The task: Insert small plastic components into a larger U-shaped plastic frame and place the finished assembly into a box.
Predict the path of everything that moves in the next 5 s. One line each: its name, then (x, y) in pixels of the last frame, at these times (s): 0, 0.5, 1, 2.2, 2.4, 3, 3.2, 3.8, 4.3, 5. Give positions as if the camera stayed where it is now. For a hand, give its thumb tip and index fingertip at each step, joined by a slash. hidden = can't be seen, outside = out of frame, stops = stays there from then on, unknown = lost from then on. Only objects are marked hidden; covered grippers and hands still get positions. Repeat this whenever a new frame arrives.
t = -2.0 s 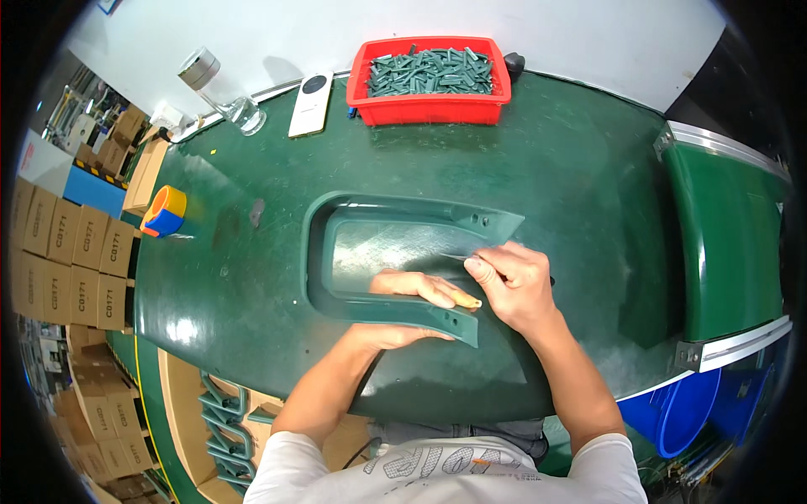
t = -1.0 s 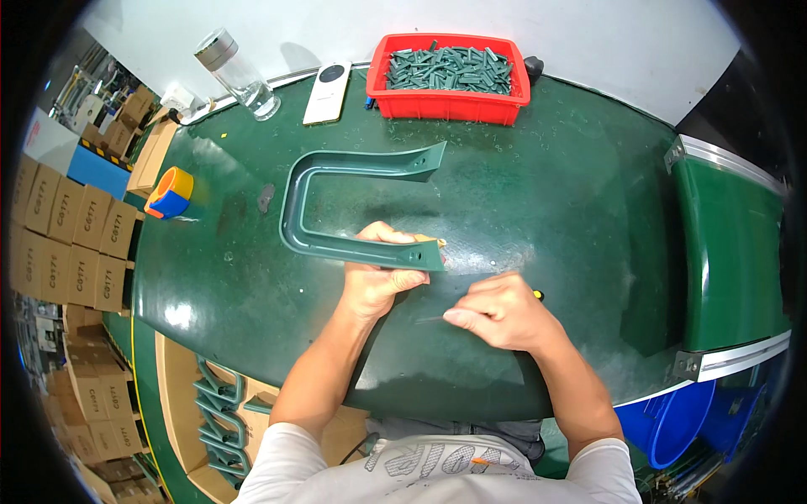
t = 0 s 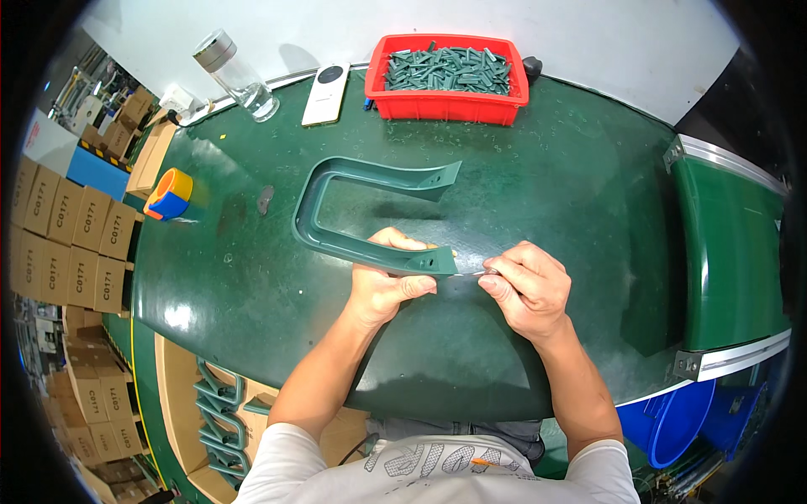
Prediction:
green U-shaped plastic frame: (309, 202) (320, 200) (333, 209) (354, 219) (362, 216) (359, 216) (359, 216) (290, 215) (312, 200) (319, 204)
yellow utility knife: (507, 273) (512, 269) (535, 250) (556, 235) (559, 239) (550, 274) (550, 274) (554, 267) (529, 270) (482, 275)
left hand: (431, 282)/(416, 248) (435, 284)/(422, 248) (446, 316)/(438, 274) (450, 348)/(453, 306) (452, 347)/(455, 308) (450, 344)/(452, 305) (452, 343)/(453, 304) (430, 296)/(422, 251) (343, 250)/(372, 226) (352, 240)/(381, 251)
right hand: (476, 281)/(492, 268) (485, 270)/(501, 258) (516, 234)/(520, 232) (547, 213)/(550, 213) (551, 212)/(542, 225) (544, 224)/(534, 259) (545, 225)/(534, 261) (556, 212)/(539, 236) unknown

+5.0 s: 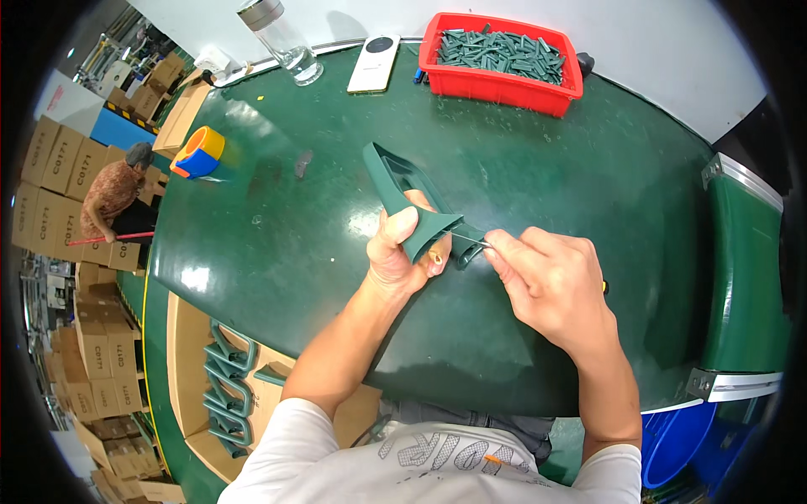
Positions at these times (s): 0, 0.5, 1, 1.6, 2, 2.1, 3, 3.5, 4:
green U-shaped plastic frame: (383, 161) (382, 162) (381, 163) (335, 168) (194, 297) (167, 367) (253, 366) (241, 376) (241, 376)
yellow utility knife: (530, 261) (529, 264) (536, 271) (563, 229) (592, 253) (591, 254) (597, 251) (599, 256) (604, 247)
left hand: (401, 209)/(428, 224) (410, 211)/(432, 224) (420, 215)/(432, 224) (447, 201)/(447, 194) (349, 307)/(331, 296) (272, 338)/(267, 340) (292, 348)/(304, 368) (315, 309)/(308, 331) (313, 290)/(298, 312)
right hand: (499, 262)/(499, 245) (495, 265)/(497, 248) (509, 271)/(504, 245) (558, 229)/(556, 209) (588, 212)/(573, 202) (589, 212)/(574, 201) (593, 211)/(580, 196) (600, 205)/(583, 195) (607, 211)/(597, 192)

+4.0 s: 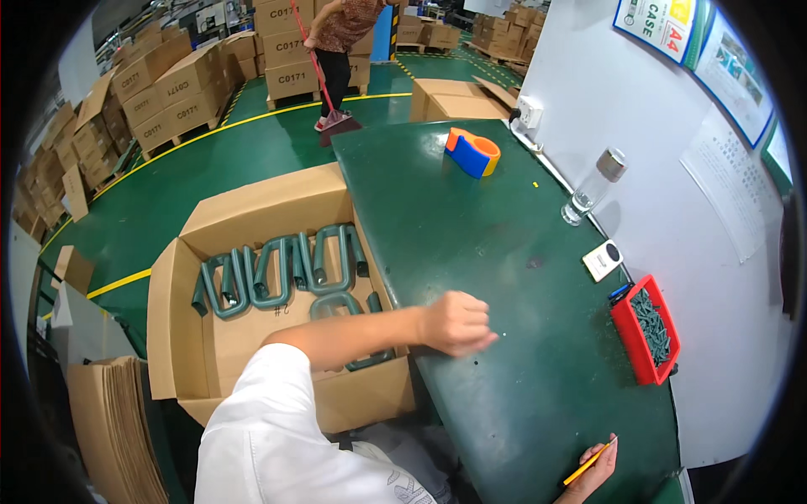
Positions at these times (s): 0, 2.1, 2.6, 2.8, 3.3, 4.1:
green U-shaped plastic frame: hidden (604, 463) (567, 422) (568, 420) (568, 422) (565, 411)
yellow utility knife: (589, 462) (606, 498) outside outside hidden (586, 427)
left hand: (488, 337)/(467, 336) (566, 429)/(590, 413) (554, 418)/(561, 420) (553, 412)/(561, 415) (568, 412)/(564, 411) (584, 369)/(576, 385)
right hand: (611, 445)/(613, 432) (615, 499)/(627, 492) outside outside unknown

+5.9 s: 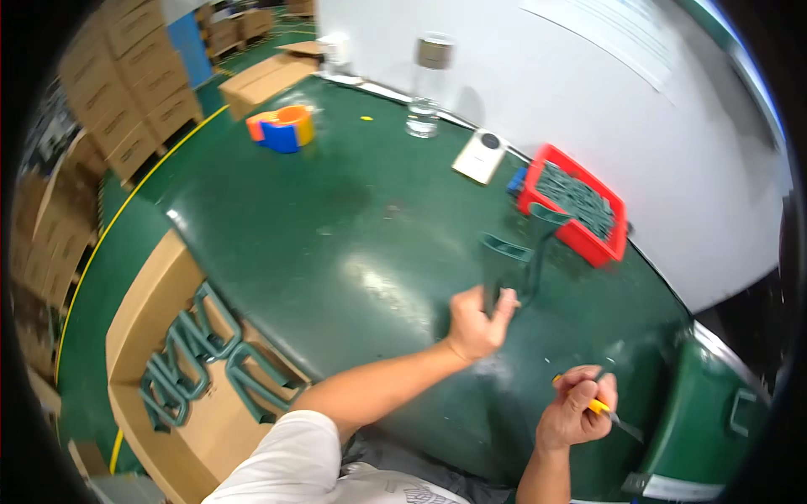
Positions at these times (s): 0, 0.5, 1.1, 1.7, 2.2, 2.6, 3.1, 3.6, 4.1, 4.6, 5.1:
green U-shaped plastic frame: (520, 297) (522, 343) (573, 365) (514, 250) (519, 255) (515, 241) (551, 268) (525, 258) (518, 254) stops
yellow utility knife: (595, 404) (571, 331) (542, 388) (566, 363) (554, 368) (554, 363) (545, 357) (551, 366) stops
left hand: (515, 299)/(512, 307) (518, 303)/(524, 322) (520, 317)/(534, 294) (523, 338)/(531, 322) (523, 346)/(527, 324) stops
right hand: (590, 374)/(581, 374) (564, 319)/(564, 314) (554, 349)/(535, 355) (558, 360)/(561, 355) (540, 361)/(550, 357) (540, 357)/(550, 353) (546, 357)/(547, 350) (543, 361)/(549, 359) stops

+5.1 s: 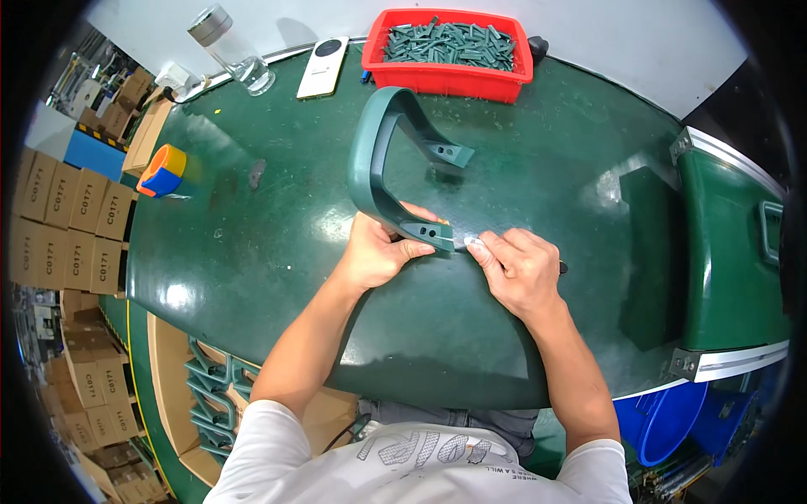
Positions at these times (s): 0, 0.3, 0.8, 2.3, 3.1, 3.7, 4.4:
green U-shaped plastic frame: (367, 145) (361, 140) (284, 172) (298, 178) (301, 171) (318, 160) (320, 160)
yellow utility knife: (502, 251) (506, 248) (505, 263) (521, 257) (507, 285) (505, 256) (551, 225)
left hand: (437, 245)/(433, 219) (437, 247)/(432, 220) (430, 272)/(416, 222) (440, 286)/(431, 244) (433, 281)/(422, 231) (428, 254)/(415, 215) (434, 270)/(421, 220)
right hand: (475, 248)/(488, 240) (480, 242)/(492, 235) (475, 260)/(489, 252) (497, 250)/(499, 253) (469, 292)/(485, 295) (479, 258)/(492, 242) (523, 216)/(531, 210)

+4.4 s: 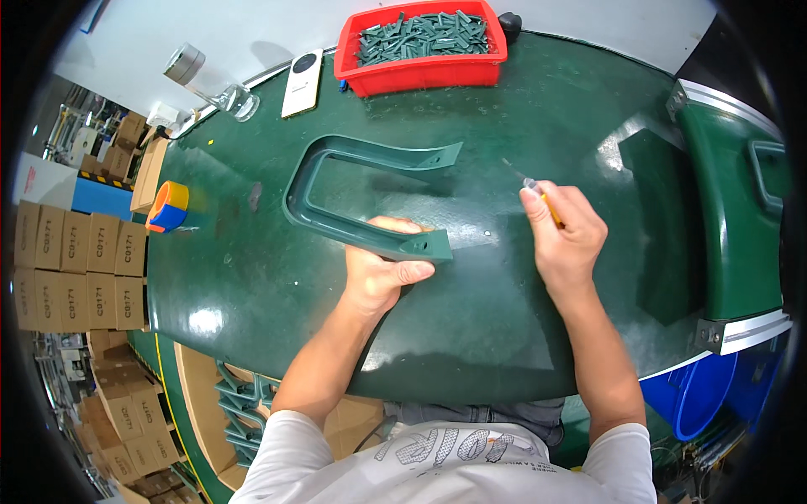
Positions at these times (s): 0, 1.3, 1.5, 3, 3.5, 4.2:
green U-shaped plastic frame: (303, 178) (331, 182) (318, 176) (334, 171) (337, 171) (339, 165)
yellow utility knife: (547, 207) (572, 187) (553, 240) (526, 239) (497, 246) (494, 240)
left hand: (430, 270)/(412, 221) (441, 330)/(437, 279) (426, 326)/(425, 272) (361, 245)/(385, 207) (361, 240)/(381, 203) (369, 239)/(390, 206)
right hand: (517, 201)/(524, 193) (560, 169)/(556, 176) (541, 186)/(531, 224) (513, 207)/(511, 240) (479, 248)/(478, 232) (481, 240)/(480, 224)

